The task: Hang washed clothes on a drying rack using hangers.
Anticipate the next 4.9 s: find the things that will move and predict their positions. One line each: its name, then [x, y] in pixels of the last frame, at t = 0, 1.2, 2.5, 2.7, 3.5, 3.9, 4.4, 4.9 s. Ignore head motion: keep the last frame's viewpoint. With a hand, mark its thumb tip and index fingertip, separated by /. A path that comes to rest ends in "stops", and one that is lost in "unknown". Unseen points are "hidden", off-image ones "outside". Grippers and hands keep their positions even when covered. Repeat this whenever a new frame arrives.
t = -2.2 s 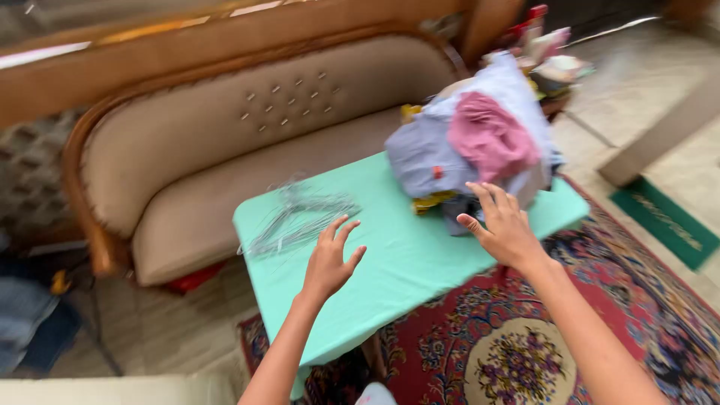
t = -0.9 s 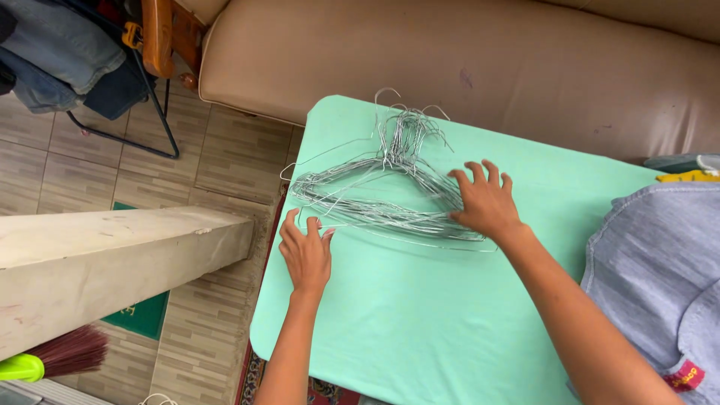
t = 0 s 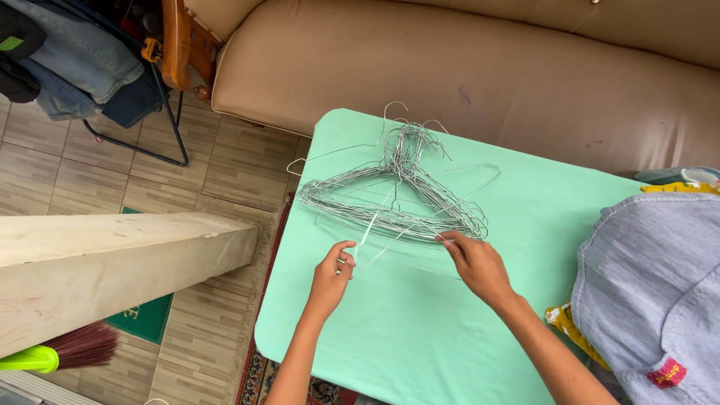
wire hanger: [407, 219] [462, 236] hidden hidden hidden hidden hidden hidden
left hand: [349, 266]/[355, 246] [336, 165]/[341, 167] unknown
right hand: [447, 242]/[440, 238] [513, 334]/[489, 300] outside unknown

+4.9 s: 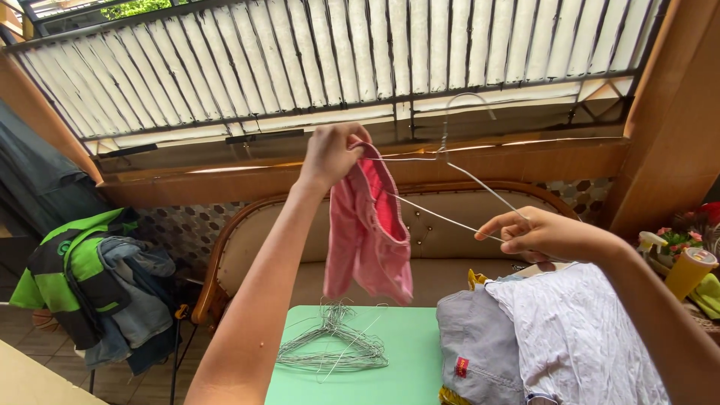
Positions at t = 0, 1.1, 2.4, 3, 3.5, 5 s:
wire hanger: [444, 180] [401, 152] [421, 189] [229, 216] outside outside
pink shorts: [369, 227] [376, 249] [443, 261] [260, 281] outside outside
left hand: [365, 148]/[368, 139] [334, 141]/[349, 140] [383, 194]/[389, 189] [191, 236]/[191, 235] outside outside
right hand: [499, 248]/[476, 239] [440, 242]/[435, 227] [436, 181]/[428, 171] [291, 201]/[295, 194] outside outside

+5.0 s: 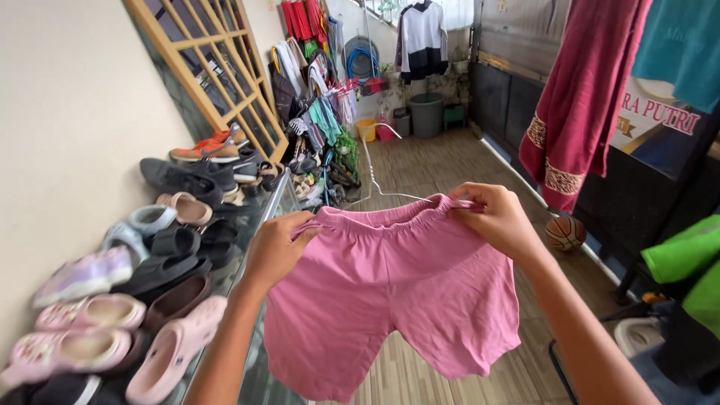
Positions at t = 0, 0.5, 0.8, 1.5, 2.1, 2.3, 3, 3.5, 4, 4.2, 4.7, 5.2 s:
wire hanger: [379, 198] [388, 149] [386, 119] [400, 76] [404, 59] [408, 56] [415, 45] [420, 32] [426, 30] [426, 30] [424, 30] [416, 37]
pink shorts: [391, 290] [399, 209] [392, 169] [406, 116] [406, 92] [409, 86] [417, 72] [422, 57] [424, 55] [423, 54] [422, 53] [408, 55]
left hand: [322, 230]/[312, 217] [354, 166]/[347, 165] [352, 132]/[350, 131] [378, 86]/[376, 86] [386, 69]/[387, 66] [391, 65]/[391, 63] [401, 53]/[401, 51] [408, 40]/[410, 36] [413, 36]/[417, 33] [414, 37]/[417, 33] [416, 35]/[415, 31] [436, 58]/[438, 58]
right hand: [451, 213]/[447, 201] [433, 155]/[433, 152] [425, 127]/[420, 122] [429, 84]/[425, 78] [425, 64]/[423, 60] [428, 60]/[428, 58] [436, 49]/[436, 46] [442, 35]/[443, 34] [446, 36]/[447, 35] [445, 36]/[446, 35] [444, 39]/[446, 32] [443, 61]/[450, 55]

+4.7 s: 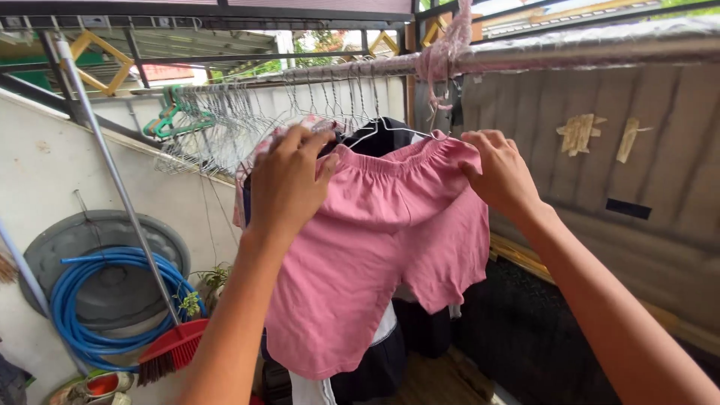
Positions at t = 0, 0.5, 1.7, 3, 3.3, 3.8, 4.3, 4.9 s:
wire hanger: [380, 130] [333, 166] hidden hidden hidden hidden hidden hidden
pink shorts: [371, 239] [298, 270] hidden hidden hidden hidden hidden hidden
left hand: [336, 157]/[329, 136] [521, 299]/[524, 295] unknown
right hand: [462, 167]/[464, 137] [651, 358]/[666, 304] unknown

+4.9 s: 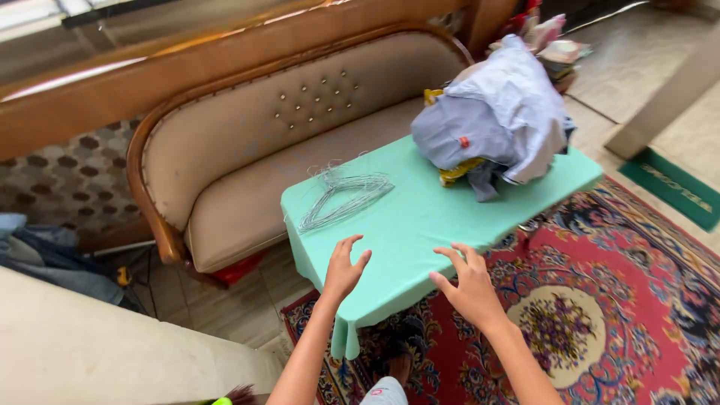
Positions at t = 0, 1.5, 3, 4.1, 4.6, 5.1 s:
wire hanger: hidden [349, 177] [353, 186] [364, 131] [409, 75] [507, 52]
left hand: [369, 253]/[360, 236] [346, 222]/[347, 218] [342, 201]/[339, 198] [325, 160]/[338, 161] [375, 104]/[369, 101] [457, 67]/[453, 59]
right hand: [433, 276]/[438, 250] [366, 162]/[358, 153] [351, 161]/[333, 169] [385, 126]/[369, 104] [431, 76]/[430, 52] [548, 75]/[521, 73]

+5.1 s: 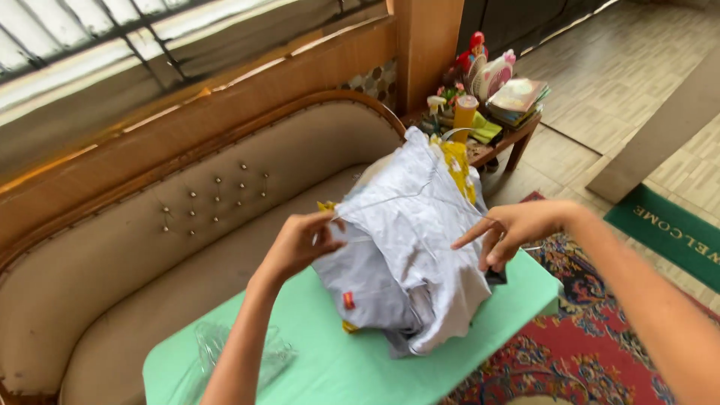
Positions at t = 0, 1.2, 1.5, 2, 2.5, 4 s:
wire hanger: [422, 214] [448, 87] [425, 9] outside outside outside
white T-shirt: [422, 236] [434, 207] [367, 138] [220, 162] [187, 190] [67, 253]
left hand: [345, 246]/[340, 231] [375, 182]/[369, 182] [298, 14]/[297, 38] outside outside outside
right hand: [487, 258]/[451, 236] [500, 157]/[478, 145] [458, 126]/[435, 101] [347, 110]/[327, 77] [166, 149]/[167, 45] outside

